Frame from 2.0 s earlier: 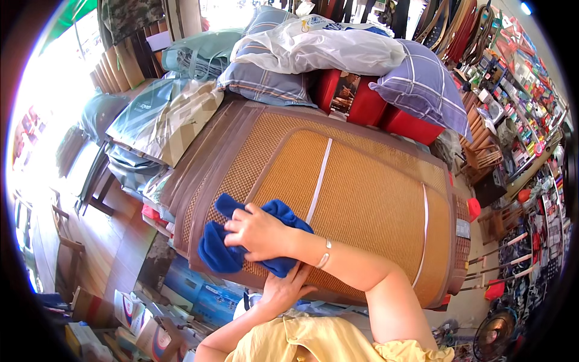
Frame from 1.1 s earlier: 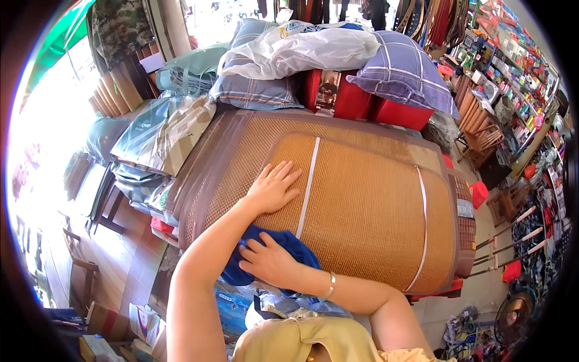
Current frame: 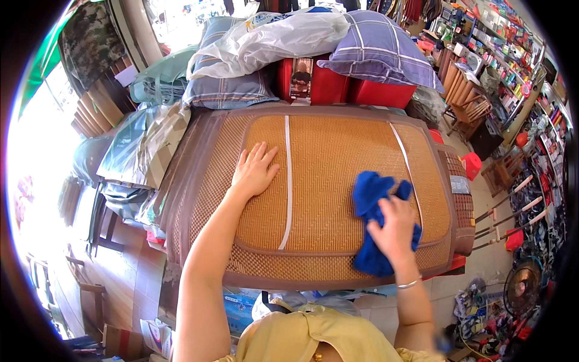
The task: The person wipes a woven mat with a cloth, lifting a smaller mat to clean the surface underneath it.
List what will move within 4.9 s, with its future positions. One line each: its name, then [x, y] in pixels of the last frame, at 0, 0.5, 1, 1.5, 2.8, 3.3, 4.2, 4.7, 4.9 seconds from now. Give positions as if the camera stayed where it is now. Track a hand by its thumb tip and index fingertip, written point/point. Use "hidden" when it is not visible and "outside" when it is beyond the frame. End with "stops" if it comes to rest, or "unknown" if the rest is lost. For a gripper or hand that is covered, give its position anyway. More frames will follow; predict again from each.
blue cloth: [382, 222] [282, 236] [410, 229] [400, 230] [359, 219] [258, 248] [301, 257] [383, 228] [356, 244]
small woven mat with white straps: [346, 184] [346, 184] [346, 184] [346, 184] [346, 184] [346, 184] [346, 184] [336, 180] [321, 181]
right hand: [374, 222]/[381, 202] [274, 254]/[270, 230] [400, 227]/[413, 215] [396, 234]/[410, 217] [347, 222]/[356, 203] [256, 269]/[242, 256] [306, 279]/[295, 263] [371, 236]/[380, 219] [348, 260]/[354, 241]

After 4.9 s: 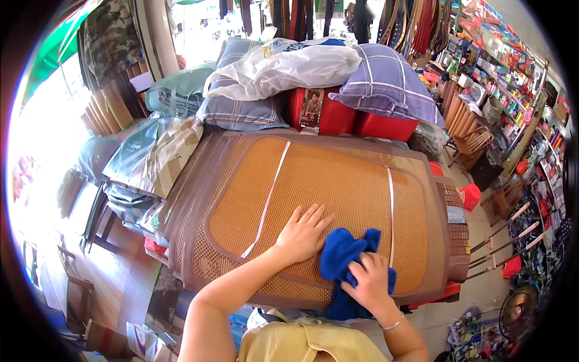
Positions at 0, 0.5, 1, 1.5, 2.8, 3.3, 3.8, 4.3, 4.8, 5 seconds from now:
blue cloth: [355, 269] [419, 236] [382, 265] [423, 263] stops
left hand: [326, 239]/[331, 214] [328, 246]/[331, 220] [351, 245]/[356, 222] [352, 272]/[348, 276] outside outside outside outside outside/[328, 352] outside/[352, 355]
right hand: [346, 284]/[352, 266] [415, 231]/[426, 219] [376, 273]/[389, 258] [421, 260]/[436, 251] stops

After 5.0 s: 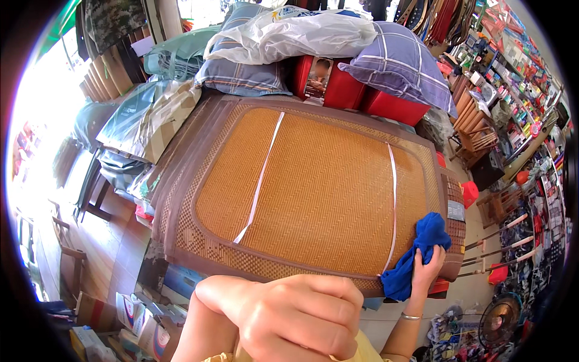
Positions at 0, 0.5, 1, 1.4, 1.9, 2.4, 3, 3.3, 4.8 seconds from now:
blue cloth: [419, 255] [419, 255] [358, 261] [425, 235] [406, 268] [379, 260] [388, 249] [393, 280] [407, 162]
left hand: outside [375, 235]/[383, 217] [347, 213]/[348, 210] [354, 214]/[358, 203] [349, 220]/[359, 206] [349, 227]/[361, 210] [349, 228]/[362, 210] [347, 230]/[362, 213] [356, 229]/[366, 213]
right hand: [419, 251]/[435, 244] [418, 254]/[433, 246] [348, 278]/[361, 263] [422, 233]/[434, 222] [398, 281]/[411, 274] [371, 281]/[389, 267] [374, 269]/[390, 257] [377, 296]/[388, 285] [401, 151]/[411, 144]

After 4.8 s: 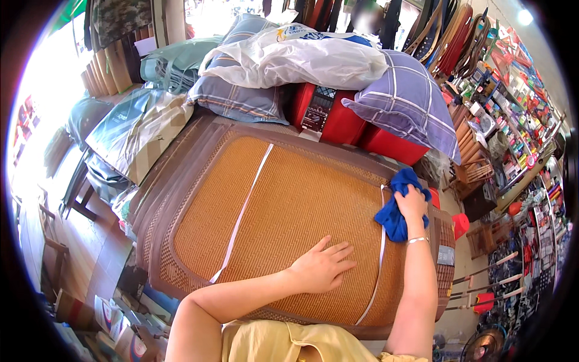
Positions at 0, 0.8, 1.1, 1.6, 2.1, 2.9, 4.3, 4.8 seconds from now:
blue cloth: [402, 205] [412, 215] [392, 208] [366, 201] [383, 200] [411, 214] [348, 186] [387, 197]
right hand: [396, 192]/[408, 185] [409, 205]/[421, 199] [383, 199]/[393, 191] [360, 196]/[370, 184] [374, 192]/[384, 183] [409, 205]/[421, 198] [335, 181]/[345, 168] [382, 188]/[393, 181]

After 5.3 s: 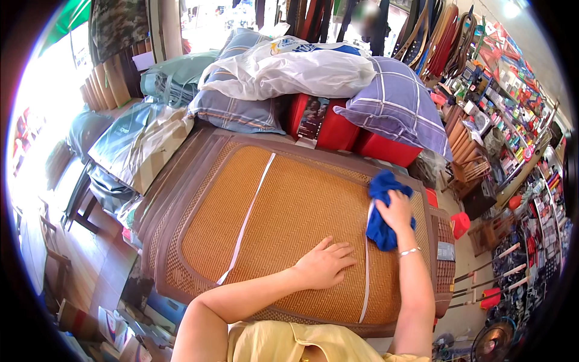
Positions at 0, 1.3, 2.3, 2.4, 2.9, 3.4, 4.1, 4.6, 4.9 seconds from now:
blue cloth: [388, 210] [325, 189] [381, 279] [375, 293] [403, 211] [397, 262] [402, 207] [404, 286] [397, 316]
right hand: [377, 202]/[387, 193] [313, 185]/[322, 172] [372, 290]/[381, 272] [368, 313]/[376, 296] [399, 207]/[408, 195] [393, 267]/[400, 248] [398, 201]/[409, 190] [403, 294]/[415, 274] [387, 329]/[401, 315]

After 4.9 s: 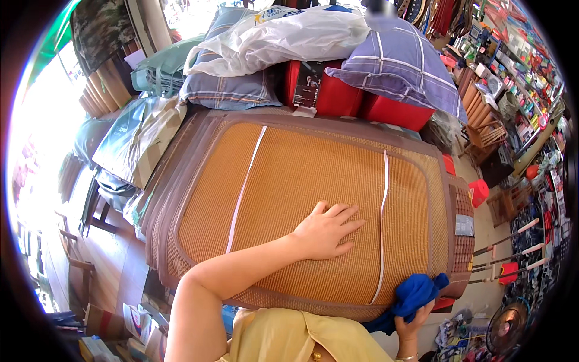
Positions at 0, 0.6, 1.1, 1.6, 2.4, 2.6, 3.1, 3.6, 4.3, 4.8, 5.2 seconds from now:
blue cloth: [412, 299] [416, 174] [384, 273] [419, 180] [423, 184] [399, 170] [345, 175] [386, 171] [293, 165] [431, 217] [370, 216]
small woven mat with white straps: [309, 206] [309, 206] [309, 206] [309, 206] [309, 206] [309, 206] [313, 231] [315, 238] [314, 238] [338, 244] [335, 232]
left hand: [349, 245]/[360, 219] [355, 239]/[365, 214] [354, 239]/[365, 213] [358, 239]/[368, 216] [361, 265]/[375, 241] [362, 270]/[377, 244] [266, 222]/[265, 192] [261, 222]/[258, 190] [259, 217]/[258, 189] [257, 215]/[256, 188] [249, 203]/[250, 179]
right hand: [400, 312]/[415, 298] [410, 165]/[422, 154] [380, 298]/[386, 277] [416, 172]/[427, 161] [417, 177]/[427, 166] [391, 162]/[402, 149] [334, 174]/[340, 154] [378, 162]/[391, 151] [282, 163]/[287, 144] [429, 210]/[442, 200] [357, 213]/[367, 192]

